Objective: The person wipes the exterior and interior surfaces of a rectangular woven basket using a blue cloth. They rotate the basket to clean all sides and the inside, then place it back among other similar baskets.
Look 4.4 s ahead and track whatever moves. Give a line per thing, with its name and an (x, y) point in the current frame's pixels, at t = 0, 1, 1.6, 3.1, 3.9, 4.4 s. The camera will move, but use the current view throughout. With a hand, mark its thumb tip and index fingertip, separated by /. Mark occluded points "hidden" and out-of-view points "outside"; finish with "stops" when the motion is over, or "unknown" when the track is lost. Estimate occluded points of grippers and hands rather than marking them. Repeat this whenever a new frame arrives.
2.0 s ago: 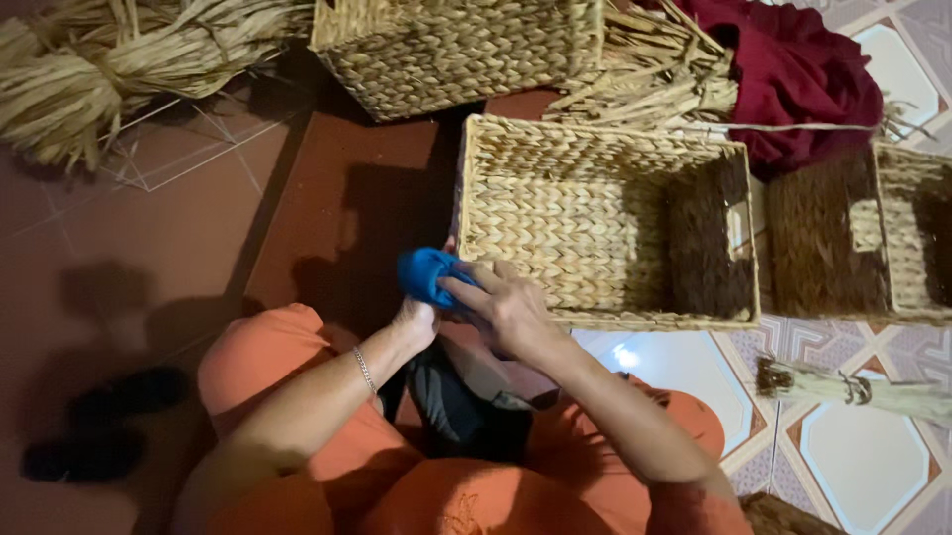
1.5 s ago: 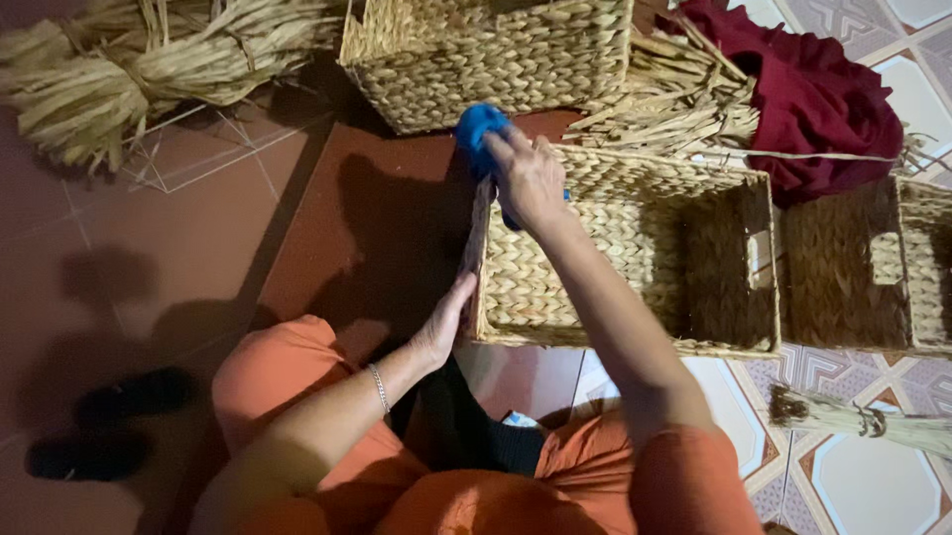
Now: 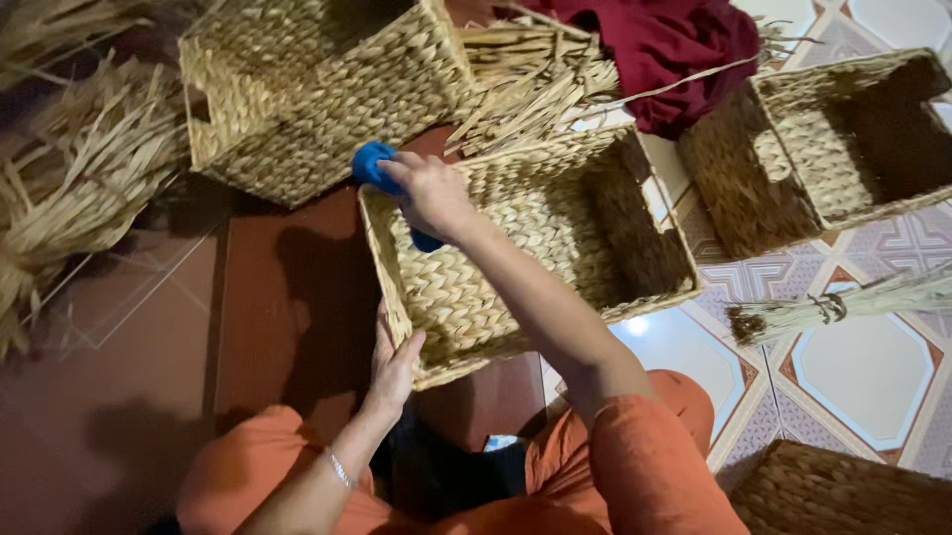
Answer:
rectangular woven basket: (528, 253) (523, 254) (521, 257) (526, 213) stops
blue cloth: (379, 171) (552, 126) (655, 189) (686, 233) (451, 322) (606, 246)
left hand: (419, 333)/(391, 293) (420, 338)/(390, 296) (417, 335)/(394, 294) (411, 294)/(382, 240) (425, 335)/(401, 297) (426, 325)/(395, 289)
right hand: (413, 200)/(389, 166) (568, 138)/(555, 123) (662, 203)/(678, 193) (678, 250)/(692, 231) (482, 341)/(463, 325) (613, 263)/(616, 252)

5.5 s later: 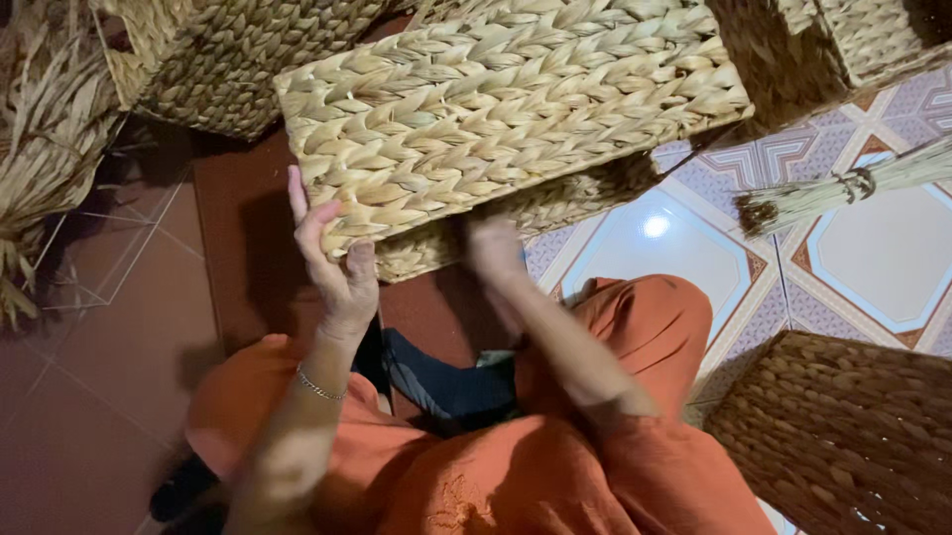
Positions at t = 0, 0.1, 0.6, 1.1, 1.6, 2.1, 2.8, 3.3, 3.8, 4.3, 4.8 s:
rectangular woven basket: (506, 126) (508, 125) (507, 120) (496, 131) (494, 115) (488, 124) (484, 116) (487, 116) (497, 115) stops
blue cloth: (421, 236) (407, 243) (592, 145) (417, 250) (563, 134) (459, 211) (407, 232) (592, 130) (436, 245) (712, 36) (683, 118)
left hand: (361, 244)/(334, 204) (366, 247)/(335, 204) (409, 208)/(354, 152) (378, 171)/(332, 132) (378, 168)/(335, 127) (372, 163)/(328, 127) (371, 159)/(332, 124) (362, 160)/(325, 122) (359, 164)/(330, 121) (377, 157)/(336, 115) (414, 222)/(351, 184)
right hand: (480, 242)/(480, 238) (436, 271)/(425, 247) (601, 170)/(606, 139) (444, 278)/(425, 252) (561, 162)/(565, 145) (486, 222)/(475, 180) (433, 263)/(418, 241) (595, 166)/(596, 138) (449, 261)/(440, 229) (713, 76)/(716, 51) (682, 163)/(694, 127)

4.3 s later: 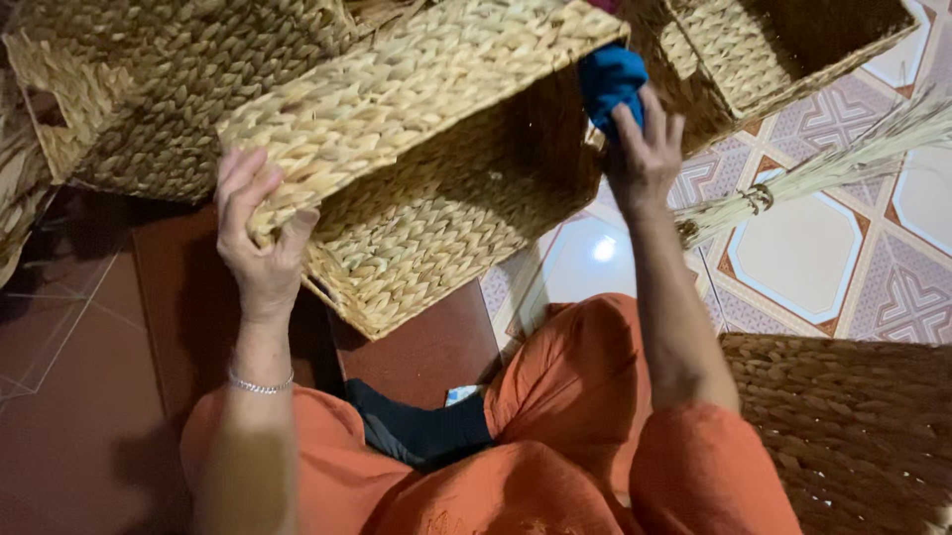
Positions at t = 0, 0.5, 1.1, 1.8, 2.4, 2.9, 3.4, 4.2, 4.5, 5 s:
rectangular woven basket: (431, 160) (432, 157) (395, 129) (435, 135) (423, 137) (421, 133) (421, 127) (410, 136) (419, 135) (429, 140)
blue cloth: (611, 86) (600, 154) (478, 240) (474, 172) (433, 240) (414, 262) (458, 169) (428, 223) (433, 244) (418, 275)
left hand: (320, 211)/(277, 174) (364, 267)/(299, 235) (244, 151)/(247, 33) (410, 149)/(412, 69) (395, 153)/(391, 81) (393, 137)/(384, 58) (400, 145)/(394, 68) (385, 148)/(376, 71) (393, 157)/(391, 84) (412, 173)/(409, 94)
right hand: (618, 118)/(616, 99) (605, 192)/(610, 162) (496, 250)/(494, 226) (465, 231)/(481, 184) (451, 253)/(440, 231) (433, 280)/(416, 256) (451, 211)/(462, 180) (451, 254)/(442, 239) (455, 256)/(447, 236) (441, 301)/(429, 278)

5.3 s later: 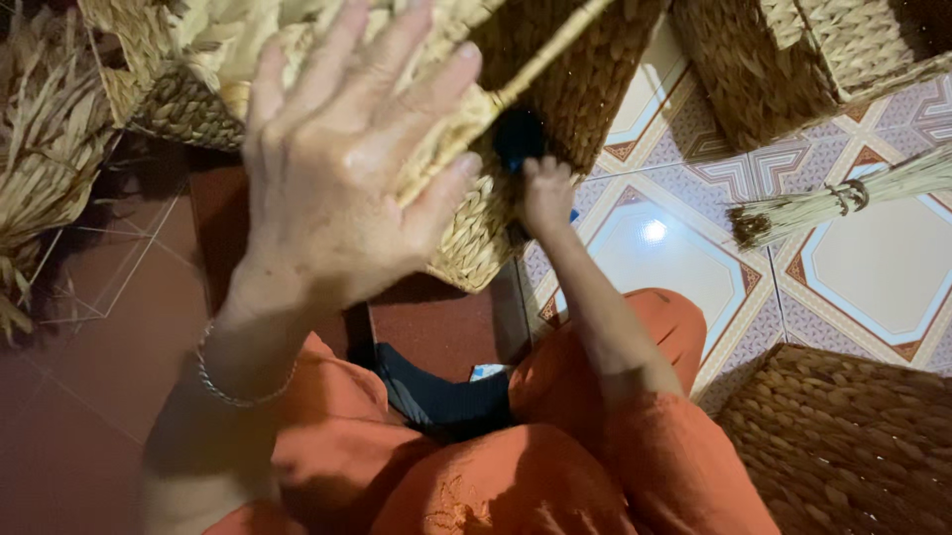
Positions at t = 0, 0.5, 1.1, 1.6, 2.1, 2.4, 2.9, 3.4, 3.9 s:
rectangular woven basket: (461, 97) (456, 80) (474, 105) (462, 78) (467, 103) (462, 114) (452, 117) stops
blue cloth: (519, 141) (517, 177) (497, 187) (495, 242) (504, 267) (463, 263) (440, 305) (466, 291) (448, 287)
left hand: (466, 160)/(468, 68) (482, 192)/(497, 99) (460, 168)/(462, 87) (496, 221)/(489, 132) (472, 210)/(470, 132) (448, 210)/(440, 140) (430, 279)/(406, 232) (434, 258)/(422, 235) (399, 295)/(389, 233)
right hand: (527, 192)/(527, 169) (532, 207)/(532, 173) (520, 217)/(515, 193) (488, 227)/(489, 204) (443, 257)/(449, 237) (485, 289)/(464, 267) (437, 304)/(432, 260) (461, 296)/(462, 268) (431, 267)/(418, 227)

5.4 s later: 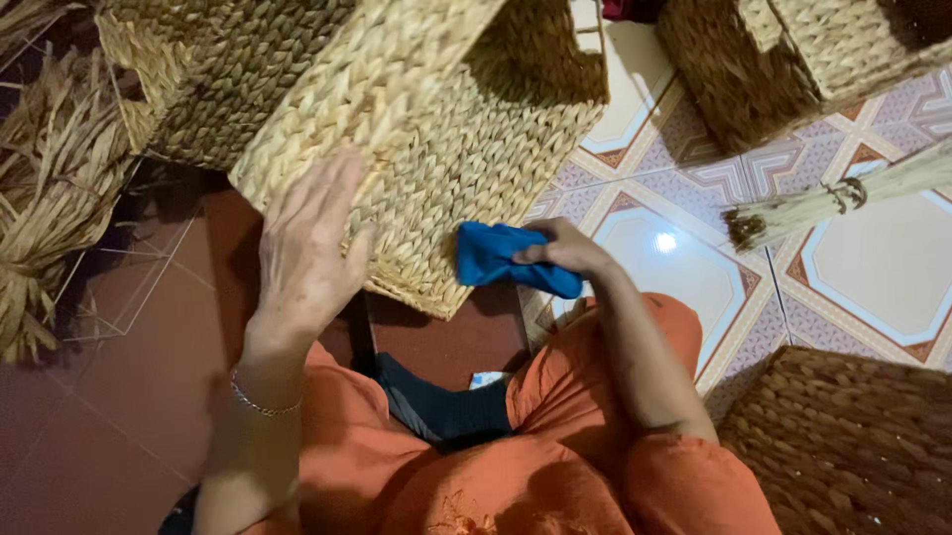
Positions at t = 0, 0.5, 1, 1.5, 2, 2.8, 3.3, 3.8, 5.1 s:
rectangular woven basket: (431, 134) (474, 125) (472, 134) (476, 125) (466, 136) (469, 126) (492, 122) (499, 126) (480, 130)
blue cloth: (509, 257) (584, 189) (464, 311) (585, 187) (557, 215) (511, 259) (501, 242) (525, 224) (508, 240)
left hand: (380, 224)/(354, 141) (427, 260)/(461, 226) (428, 263)/(452, 229) (408, 269)/(436, 228) (422, 263)/(440, 232) (441, 264)/(441, 228) (489, 257)/(472, 222) (549, 195)/(537, 181) (459, 253)/(441, 203)
right hand: (520, 259)/(524, 230) (533, 150)/(549, 130) (440, 295)/(433, 277) (536, 161)/(543, 133) (429, 296)/(424, 280) (461, 247)/(462, 219) (488, 236)/(494, 218) (507, 222)/(518, 200) (541, 198)/(529, 196)

